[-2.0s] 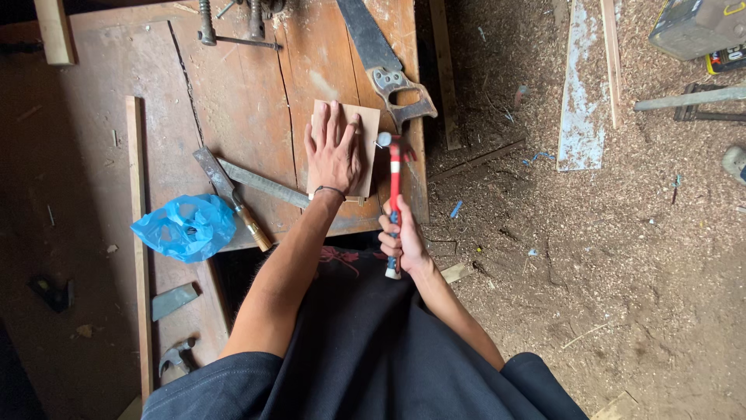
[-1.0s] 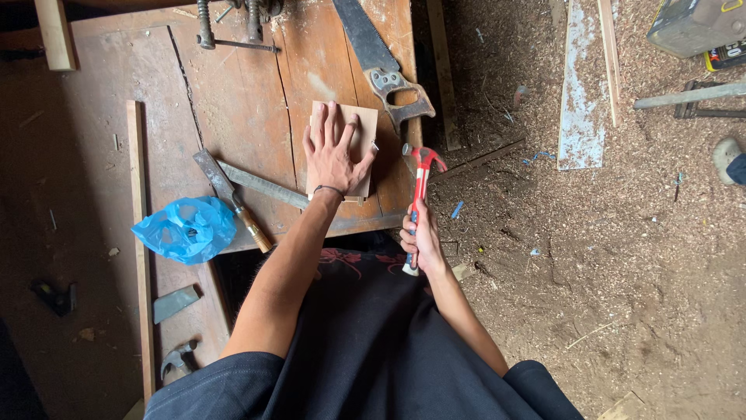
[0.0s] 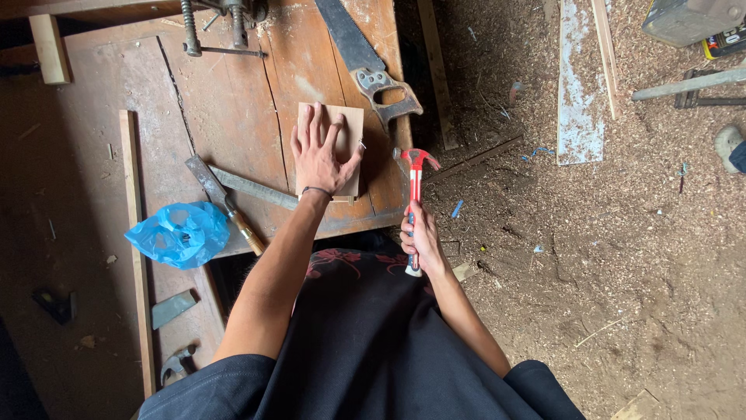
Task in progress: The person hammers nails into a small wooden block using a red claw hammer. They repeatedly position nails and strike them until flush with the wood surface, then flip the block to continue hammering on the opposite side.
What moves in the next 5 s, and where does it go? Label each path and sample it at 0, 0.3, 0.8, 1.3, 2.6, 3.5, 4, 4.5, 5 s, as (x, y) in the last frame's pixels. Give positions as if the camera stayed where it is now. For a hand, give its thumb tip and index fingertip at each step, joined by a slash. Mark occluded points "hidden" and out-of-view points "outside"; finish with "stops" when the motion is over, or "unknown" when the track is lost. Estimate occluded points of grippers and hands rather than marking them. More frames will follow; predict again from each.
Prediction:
red claw hammer: (415, 192) (416, 194) (403, 178) (416, 177) (449, 151) (432, 132) (413, 116) (413, 196) (397, 196)
left hand: (361, 149)/(341, 118) (362, 146)/(341, 117) (358, 141)/(340, 118) (336, 147)/(339, 119) (331, 145)/(330, 118) (329, 143)/(330, 121) (330, 143)/(331, 120) (332, 148)/(330, 121) (329, 141)/(332, 120)
right hand: (415, 202)/(408, 216) (415, 205)/(408, 218) (401, 190)/(394, 201) (412, 185)/(401, 197) (442, 163)/(429, 178) (436, 142)/(432, 160) (423, 125)/(428, 133) (412, 200)/(419, 199) (402, 200)/(409, 191)

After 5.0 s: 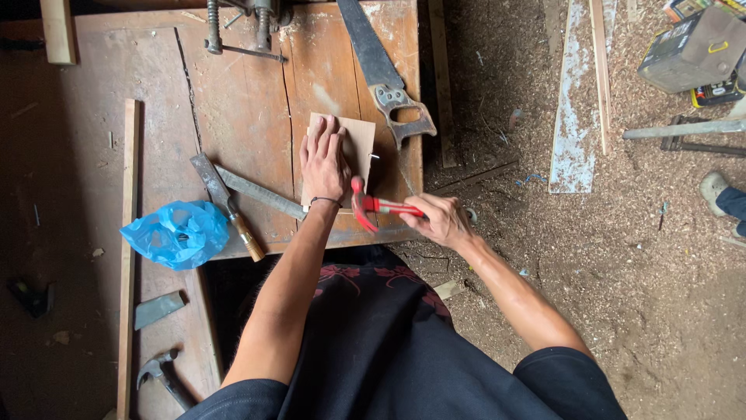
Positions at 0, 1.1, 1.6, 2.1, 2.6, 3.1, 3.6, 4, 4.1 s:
red claw hammer: (400, 209) (420, 206) (396, 208) (408, 210) (388, 205) (392, 190) (424, 195) (419, 178) (419, 174)
left hand: (338, 149)/(343, 128) (364, 151)/(343, 127) (361, 147)/(342, 128) (347, 155)/(341, 130) (344, 148)/(337, 128) (340, 146)/(332, 129) stops
right hand: (405, 213)/(411, 205) (425, 201)/(409, 207) (404, 202)/(389, 209) (411, 200)/(400, 207) (397, 195)/(386, 205) (398, 184)/(384, 195) (416, 199)/(420, 193) (414, 192)/(419, 178) (418, 188)/(421, 174)

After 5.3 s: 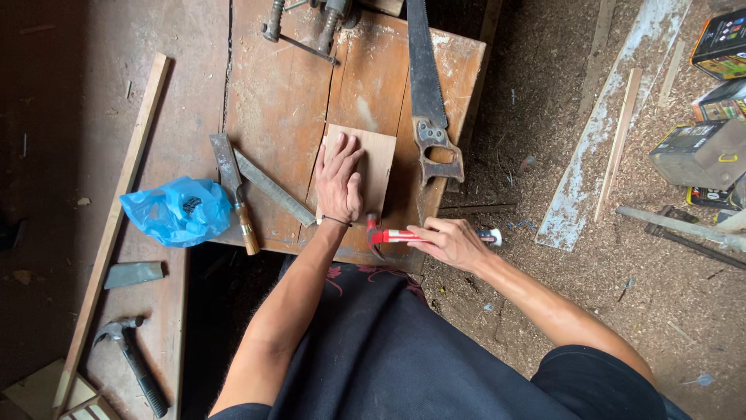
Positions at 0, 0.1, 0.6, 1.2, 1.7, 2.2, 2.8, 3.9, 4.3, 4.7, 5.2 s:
red claw hammer: (414, 237) (419, 226) (403, 238) (414, 217) (410, 209) (411, 209) (416, 216) (421, 228) (422, 224) (411, 228) (425, 195)
right hand: (414, 244)/(409, 228) (414, 230)/(412, 214) (399, 246)/(400, 228) (422, 225)/(416, 227) (415, 213)/(409, 215) (416, 217)/(409, 219) (419, 219)/(417, 219) (413, 234)/(430, 230) (410, 229)/(425, 227) (402, 229)/(415, 228) (427, 199)/(428, 202)

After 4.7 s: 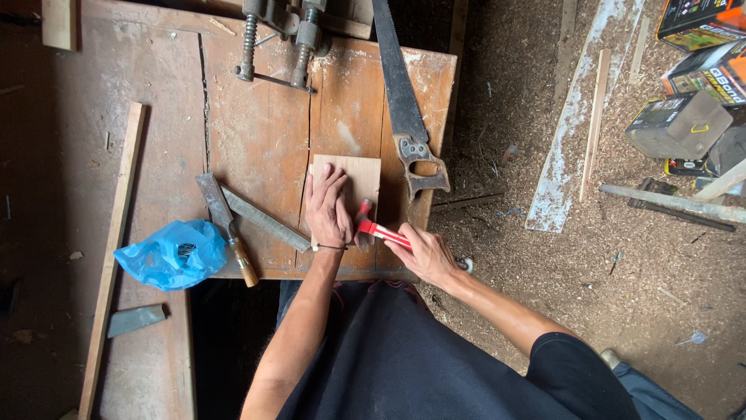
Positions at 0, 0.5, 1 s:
red claw hammer: (399, 239) (410, 210) (422, 202)
right hand: (390, 242)/(403, 239) (413, 215)/(414, 216) (425, 208)/(422, 208)

